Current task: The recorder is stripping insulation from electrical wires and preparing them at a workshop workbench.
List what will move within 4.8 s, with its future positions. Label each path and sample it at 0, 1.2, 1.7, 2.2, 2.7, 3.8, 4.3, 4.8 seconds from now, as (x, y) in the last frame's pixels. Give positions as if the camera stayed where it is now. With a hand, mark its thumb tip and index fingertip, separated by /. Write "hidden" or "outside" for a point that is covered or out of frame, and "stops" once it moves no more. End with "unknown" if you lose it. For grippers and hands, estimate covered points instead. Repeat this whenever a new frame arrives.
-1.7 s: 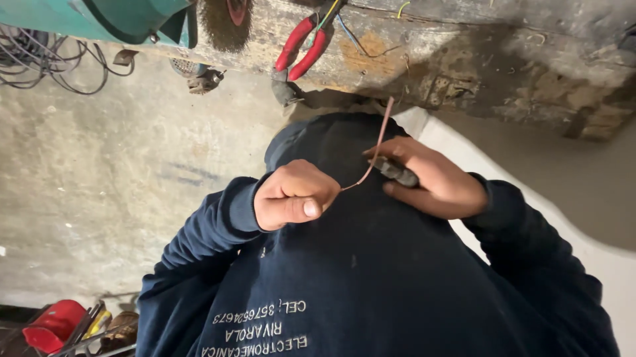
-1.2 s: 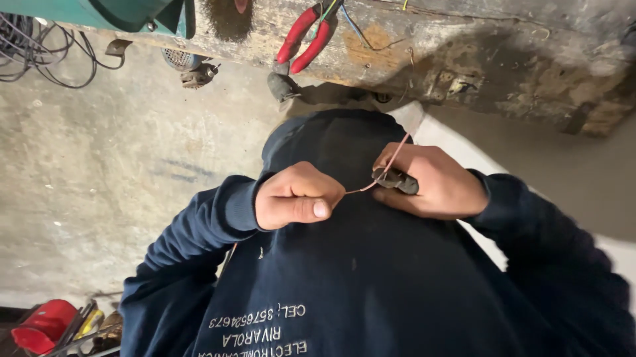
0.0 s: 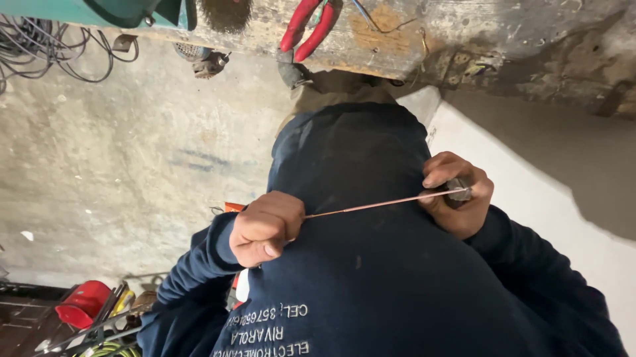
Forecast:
copper wire with pink insulation: (363, 207) (382, 167) (396, 161) (405, 165) (376, 195) (353, 106) (342, 91) (366, 96)
black and red pliers: (456, 192) (409, 161) (407, 168) (414, 173) (416, 186) (480, 57) (490, 35) (490, 35)
left hand: (271, 251)/(268, 245) (325, 234)/(315, 220) (350, 228)/(323, 212) (344, 235)/(318, 216) (319, 252)/(294, 234) (333, 163)/(328, 162) (339, 123)/(348, 106) (359, 120)/(367, 120)
right hand: (420, 194)/(431, 191) (387, 174)/(390, 143) (377, 182)/(375, 146) (382, 181)/(393, 166) (384, 198)/(401, 180) (446, 63)/(469, 36) unknown

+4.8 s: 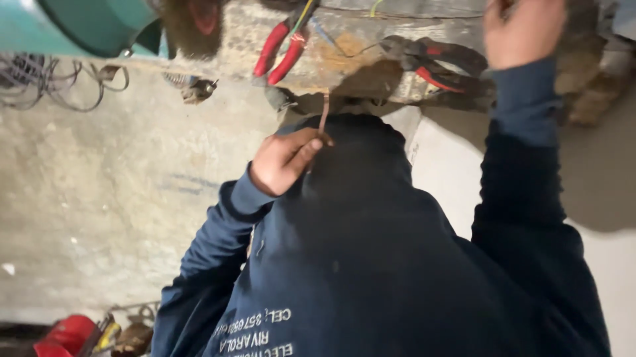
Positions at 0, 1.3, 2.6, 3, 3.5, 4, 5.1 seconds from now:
copper wire with pink insulation: (323, 121) (331, 126) (360, 197) (348, 187) (347, 165) (352, 154) (364, 187)
left hand: (318, 143)/(327, 142) (299, 127)/(319, 114) (309, 169)/(326, 203) (287, 162)/(308, 191) (294, 152)/(319, 166) (319, 151)/(331, 170) (337, 187)/(323, 202)

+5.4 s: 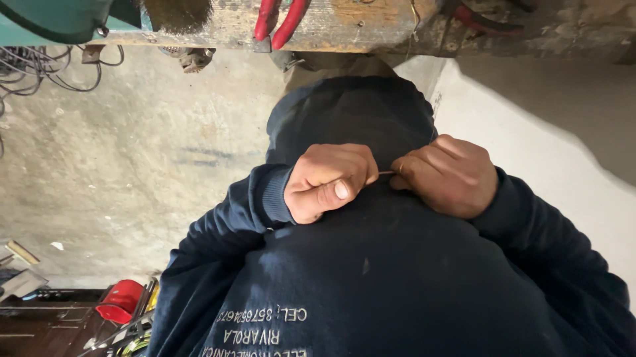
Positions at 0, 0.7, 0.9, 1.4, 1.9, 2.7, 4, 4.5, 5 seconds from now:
copper wire with pink insulation: (383, 173) (370, 154) (357, 137) (337, 136) (349, 131) (350, 86) (335, 136) (334, 141) (338, 142)
black and red pliers: (475, 13) (475, 13) (475, 13) (475, 13) (475, 13) (475, 13) (391, 131) (390, 134) (396, 132)
left hand: (344, 190)/(336, 199) (306, 159)/(313, 180) (255, 127)/(281, 156) (242, 134)/(285, 160) (285, 136)/(318, 153) (324, 108)/(342, 103) (348, 147)/(364, 134) (352, 152)/(362, 137) (354, 154)/(366, 141)
right hand: (395, 183)/(397, 168) (400, 161)/(395, 146) (450, 179)/(427, 182) (463, 133)/(467, 101) (366, 130)/(371, 115) (357, 113)/(356, 101) (403, 122)/(402, 88) (406, 126)/(401, 97) (398, 130)/(402, 103)

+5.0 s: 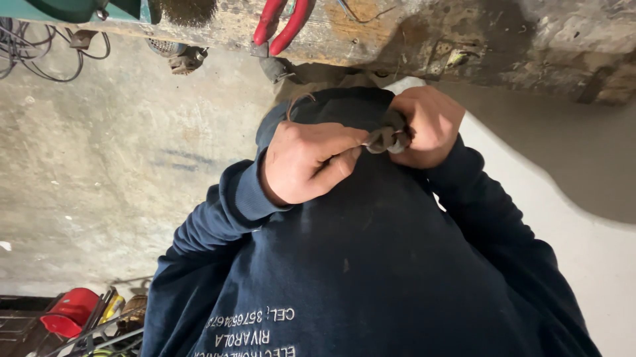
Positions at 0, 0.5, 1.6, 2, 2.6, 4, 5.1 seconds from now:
copper wire with pink insulation: (333, 141) (321, 130) (354, 129) (358, 208) (373, 207) (362, 211) (355, 183)
black and red pliers: (394, 134) (449, 38) (461, 46) stops
left hand: (351, 152)/(364, 141) (336, 146)/(350, 77) (318, 159)/(328, 173) (292, 234)/(289, 240) (325, 247)/(294, 231) (338, 244)/(307, 232) (331, 222)/(314, 222)
right hand: (388, 137)/(395, 111) (432, 55)/(453, 22) (437, 131)/(414, 91) (434, 179)/(397, 211) (479, 202)/(440, 222) (373, 220)/(381, 209) (389, 211)/(385, 185)

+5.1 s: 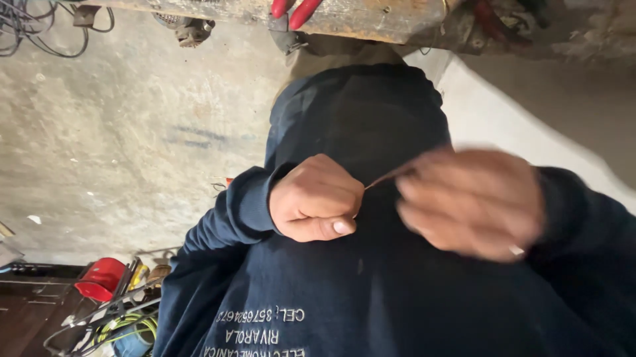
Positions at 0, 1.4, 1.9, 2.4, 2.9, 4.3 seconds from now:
copper wire with pink insulation: (378, 181) (391, 197) (382, 188) (392, 215) (393, 229) (404, 224)
left hand: (351, 228)/(334, 223) (357, 241)/(327, 225) (320, 234)/(343, 243) (353, 292)/(326, 265) (369, 310)/(334, 285) (354, 306)/(319, 279)
right hand: (417, 208)/(412, 180) (418, 192)/(417, 175) (389, 183)/(388, 176) (399, 221)/(414, 208) (410, 226)/(451, 218) (450, 202)/(496, 210)

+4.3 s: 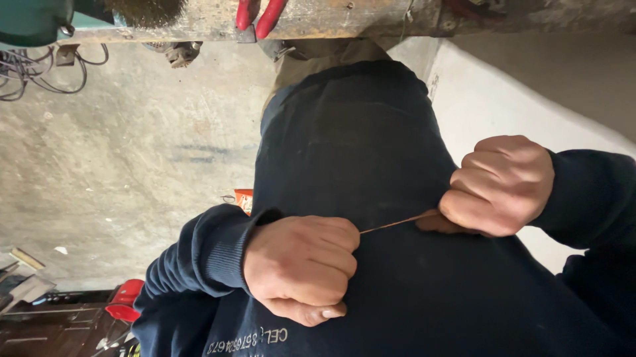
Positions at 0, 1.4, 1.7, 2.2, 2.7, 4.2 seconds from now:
copper wire with pink insulation: (390, 225) (388, 213) (396, 196) (391, 216) (404, 210) (379, 122)
left hand: (340, 315)/(306, 290) (322, 280)/(294, 267) (380, 212)/(380, 189) (369, 228)/(353, 223) (366, 220)/(351, 220) (349, 146)/(343, 152)
right hand: (438, 196)/(485, 200) (447, 196)/(496, 201) (407, 199)/(476, 197) (407, 217)/(475, 203) (433, 209)/(503, 201) (401, 107)/(426, 96)

